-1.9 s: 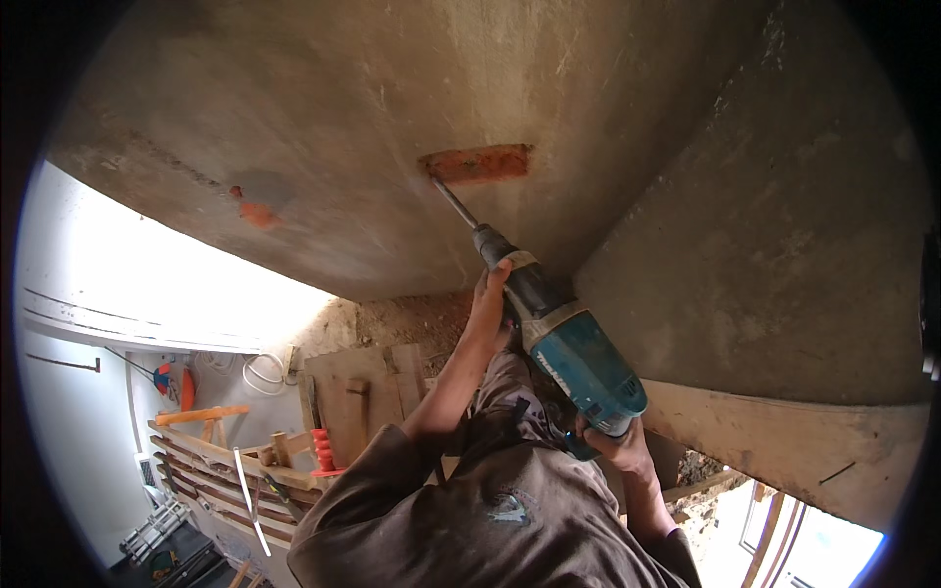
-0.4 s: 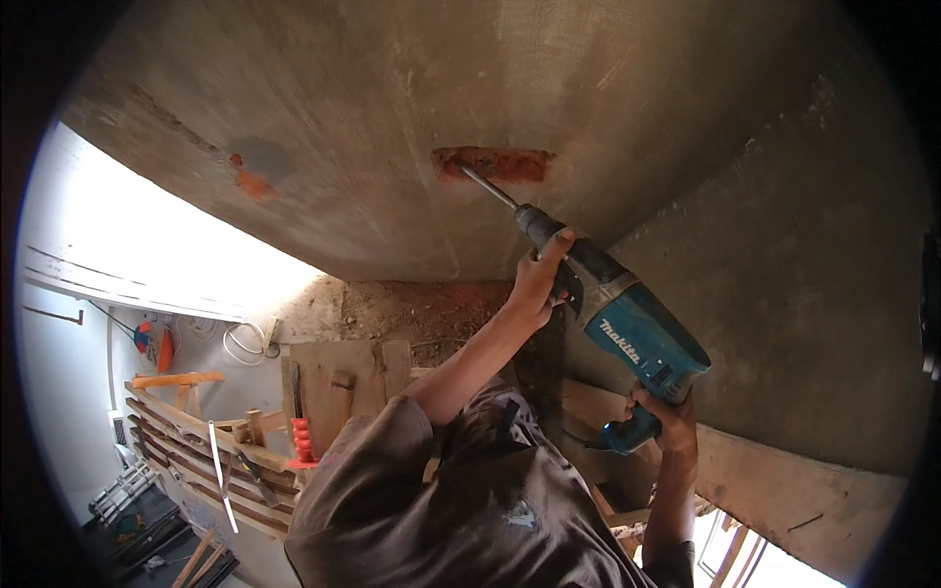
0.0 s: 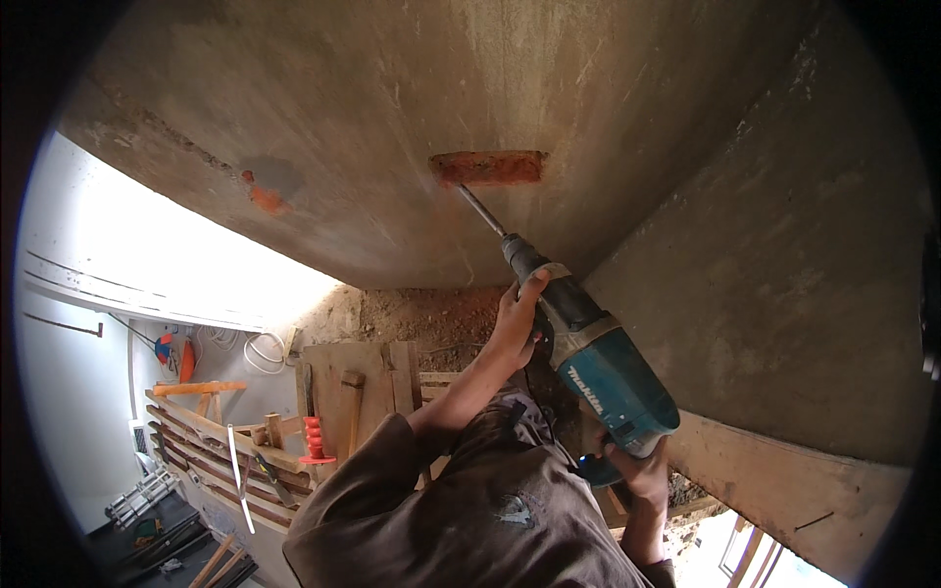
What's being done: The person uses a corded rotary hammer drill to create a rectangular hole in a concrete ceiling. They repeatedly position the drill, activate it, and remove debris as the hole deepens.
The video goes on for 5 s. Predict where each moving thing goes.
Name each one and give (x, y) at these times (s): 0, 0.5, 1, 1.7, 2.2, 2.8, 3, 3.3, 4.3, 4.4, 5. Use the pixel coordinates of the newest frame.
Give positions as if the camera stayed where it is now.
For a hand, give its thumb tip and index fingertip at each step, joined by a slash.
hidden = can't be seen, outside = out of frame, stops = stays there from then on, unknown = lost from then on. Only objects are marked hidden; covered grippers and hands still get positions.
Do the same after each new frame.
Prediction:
teal Makita rotary hammer drill: (591, 348) (555, 315) (568, 210) (520, 160) (595, 324) (600, 308) (609, 323) (592, 330) (555, 357) (551, 356) (558, 361)
left hand: (540, 271)/(553, 276) (492, 238)/(524, 241) (485, 156)/(530, 154) (443, 147)/(498, 129) (532, 240)/(563, 245) (546, 227)/(559, 242) (557, 242)/(565, 258) (547, 249)/(559, 261) (500, 267)/(525, 268) (501, 269)/(527, 270) (530, 285)/(530, 279)
right hand: (609, 445)/(619, 412) (580, 435)/(602, 385) (663, 317)/(724, 214) (613, 247)/(652, 88) (621, 435)/(662, 392) (618, 399)/(643, 372) (626, 414)/(655, 387) (606, 421)/(634, 397) (574, 463)/(605, 415) (573, 467)/(601, 417) (567, 441)/(570, 424)

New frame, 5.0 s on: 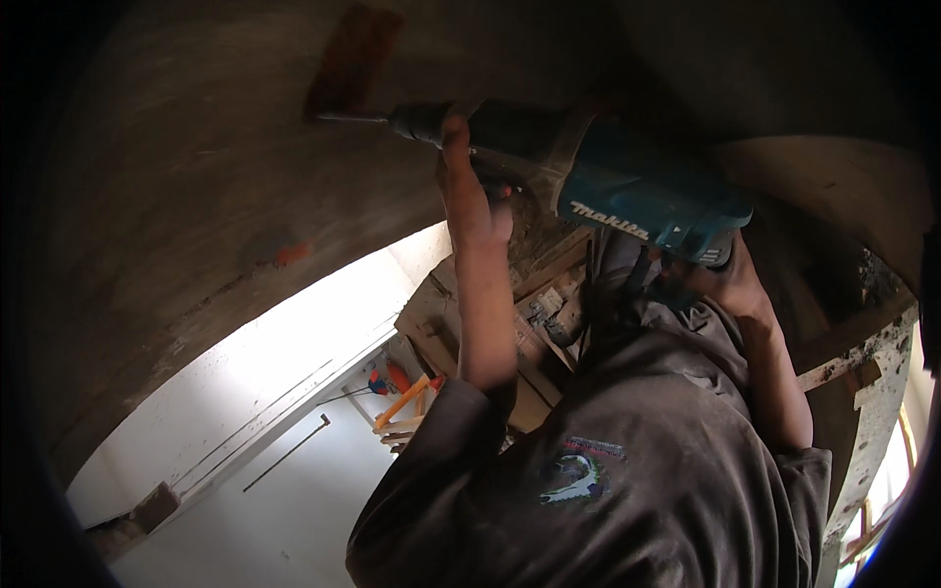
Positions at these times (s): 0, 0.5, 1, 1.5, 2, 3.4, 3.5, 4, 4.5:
teal Makita rotary hammer drill: (581, 169) (577, 159) (490, 253) (453, 250) (550, 232) (513, 150) (500, 145) outside (503, 173)
left hand: (448, 122)/(469, 107) (470, 113)/(469, 116) (363, 204)/(416, 159) (335, 212)/(386, 143) (415, 186)/(472, 146) (380, 116)/(424, 90) (376, 112)/(422, 83) (330, 20)/outside (381, 140)/(427, 100)
right hand: (678, 270)/(669, 243) (650, 246)/(647, 223) (572, 390)/(588, 286) (575, 388)/(552, 268) (652, 365)/(666, 257) (647, 297)/(649, 197) (636, 285)/(635, 176) (678, 32)/outside (646, 318)/(643, 190)

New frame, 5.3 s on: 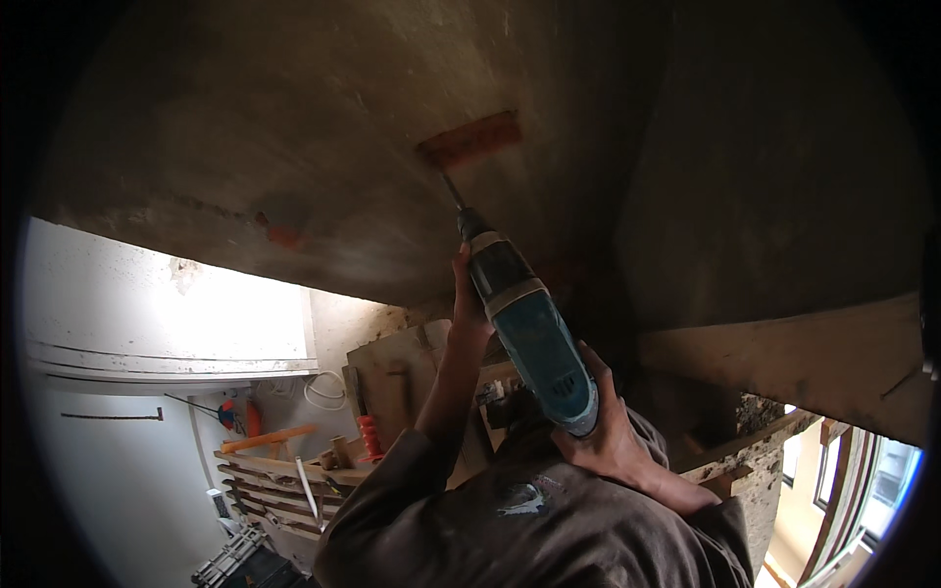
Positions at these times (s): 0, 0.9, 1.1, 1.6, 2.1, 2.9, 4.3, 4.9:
teal Makita rotary hammer drill: (519, 307) (515, 290) (559, 289) (592, 224) (583, 215) (526, 268) (582, 249) (633, 184)
left hand: (455, 245)/(507, 247) (453, 231)/(498, 226) (488, 220)/(519, 216) (523, 165)/(532, 164) (497, 159)/(528, 152) (460, 211)/(500, 208) (515, 190)/(540, 201) (552, 140)/(563, 158)
right hand: (560, 428)/(588, 340) (556, 407)/(581, 324) (601, 406)/(620, 332) (660, 326)/(672, 282) (659, 321)/(661, 249) (562, 388)/(588, 304) (631, 353)/(632, 319) (700, 253)/(687, 222)

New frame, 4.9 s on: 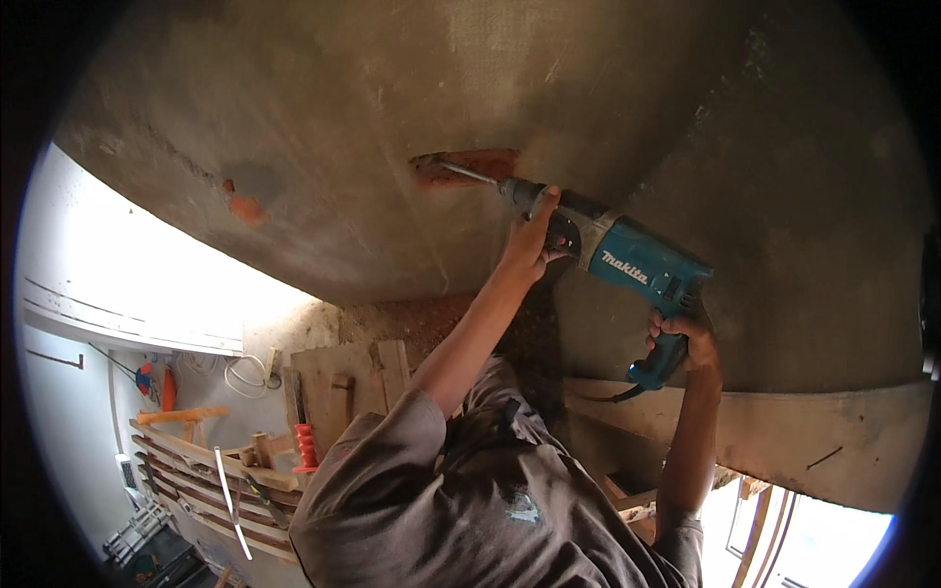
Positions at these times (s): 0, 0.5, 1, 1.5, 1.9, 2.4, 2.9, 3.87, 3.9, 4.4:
teal Makita rotary hammer drill: (613, 250) (568, 325) (551, 304) (567, 328) (570, 305) (575, 327) (566, 307) (552, 314) (556, 308) (570, 328)
left hand: (548, 190)/(548, 207) (516, 247)/(529, 255) (505, 232)/(510, 250) (518, 248)/(526, 258) (519, 221)/(531, 238) (526, 250)/(533, 264) (512, 233)/(526, 246) (501, 226)/(516, 239) (501, 223)/(517, 237) (527, 247)/(519, 241)
right hand: (661, 325)/(653, 294) (586, 422)/(594, 389) (569, 391)/(581, 367) (577, 423)/(589, 392) (589, 397)/(596, 376) (596, 420)/(602, 387) (591, 400)/(602, 379) (567, 415)/(580, 387) (569, 411)/(583, 383) (589, 425)/(590, 390)

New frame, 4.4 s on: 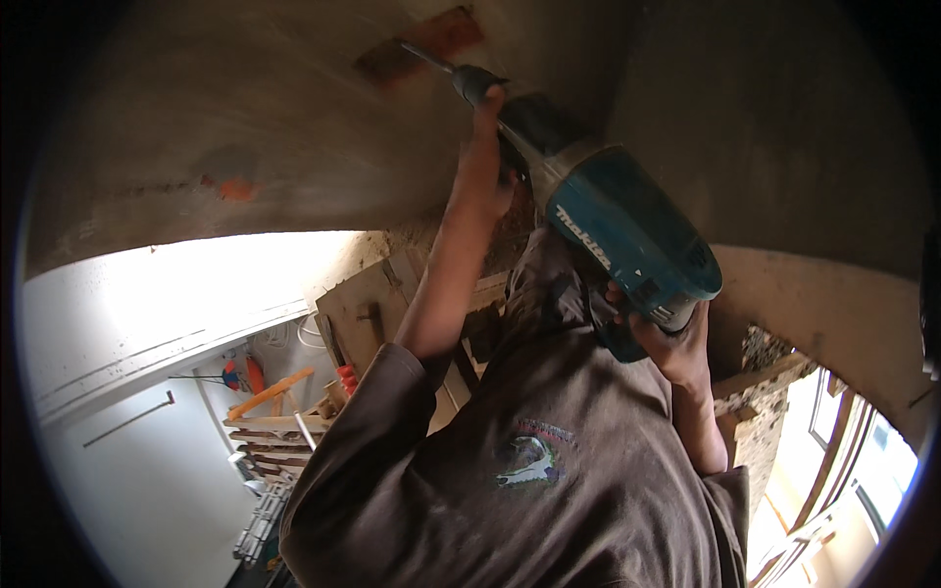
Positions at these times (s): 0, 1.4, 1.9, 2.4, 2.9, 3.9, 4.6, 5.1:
teal Makita rotary hammer drill: (593, 187) (604, 127) (574, 170) (604, 212) (558, 216) (534, 218) (494, 199) (510, 186)
left hand: (509, 101)/(507, 99) (517, 40)/(528, 58) (498, 88)/(502, 99) (559, 131)/(551, 125) (563, 199)/(517, 128) (475, 143)/(533, 150) (419, 144)/(462, 134) (427, 133)/(470, 120)
right hand: (639, 313)/(634, 266) (667, 225)/(662, 200) (635, 275)/(647, 208) (610, 315)/(630, 279) (575, 340)/(617, 268) (561, 341)/(594, 271) (559, 312)/(566, 232) (579, 297)/(587, 220)

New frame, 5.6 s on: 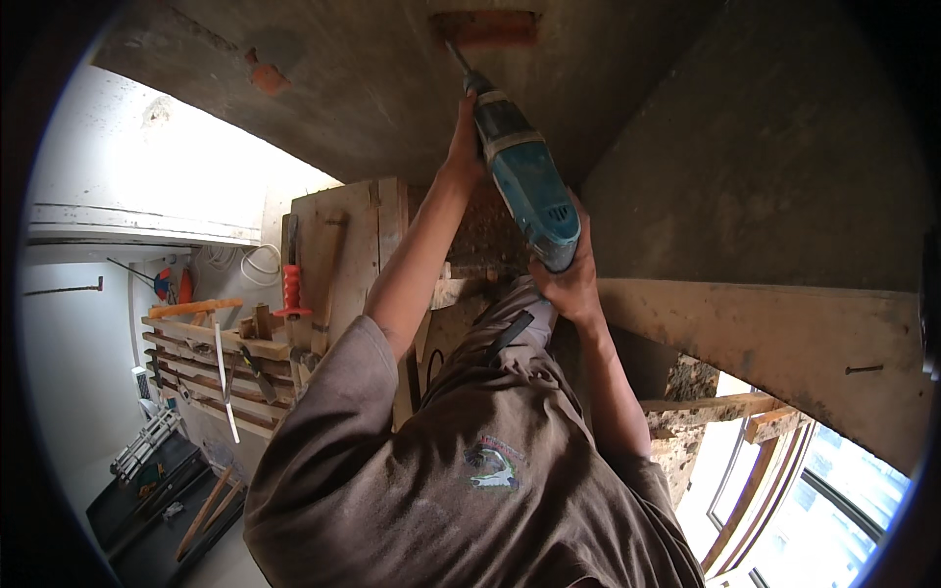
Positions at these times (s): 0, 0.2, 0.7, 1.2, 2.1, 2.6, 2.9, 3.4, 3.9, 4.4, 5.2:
teal Makita rotary hammer drill: (518, 153) (519, 153) (546, 182) (490, 171) (559, 142) (557, 200) (550, 221) (544, 191) (549, 202) (552, 182) (578, 158)
left hand: (468, 89)/(504, 99) (473, 87)/(506, 96) (519, 105)/(540, 119) (451, 105)/(482, 112) (516, 65)/(539, 84) (531, 99)/(542, 116) (530, 112)/(536, 126) (520, 90)/(534, 109) (518, 102)/(529, 122) (524, 89)/(537, 104) (542, 72)/(554, 92)
right hand: (540, 258)/(568, 191) (544, 256)/(570, 191) (531, 287)/(577, 243) (493, 285)/(542, 225) (566, 257)/(591, 217) (556, 315)/(564, 284) (542, 334)/(537, 320) (534, 293)/(570, 244) (541, 314)/(581, 259) (544, 283)/(572, 241) (577, 267)/(596, 231)

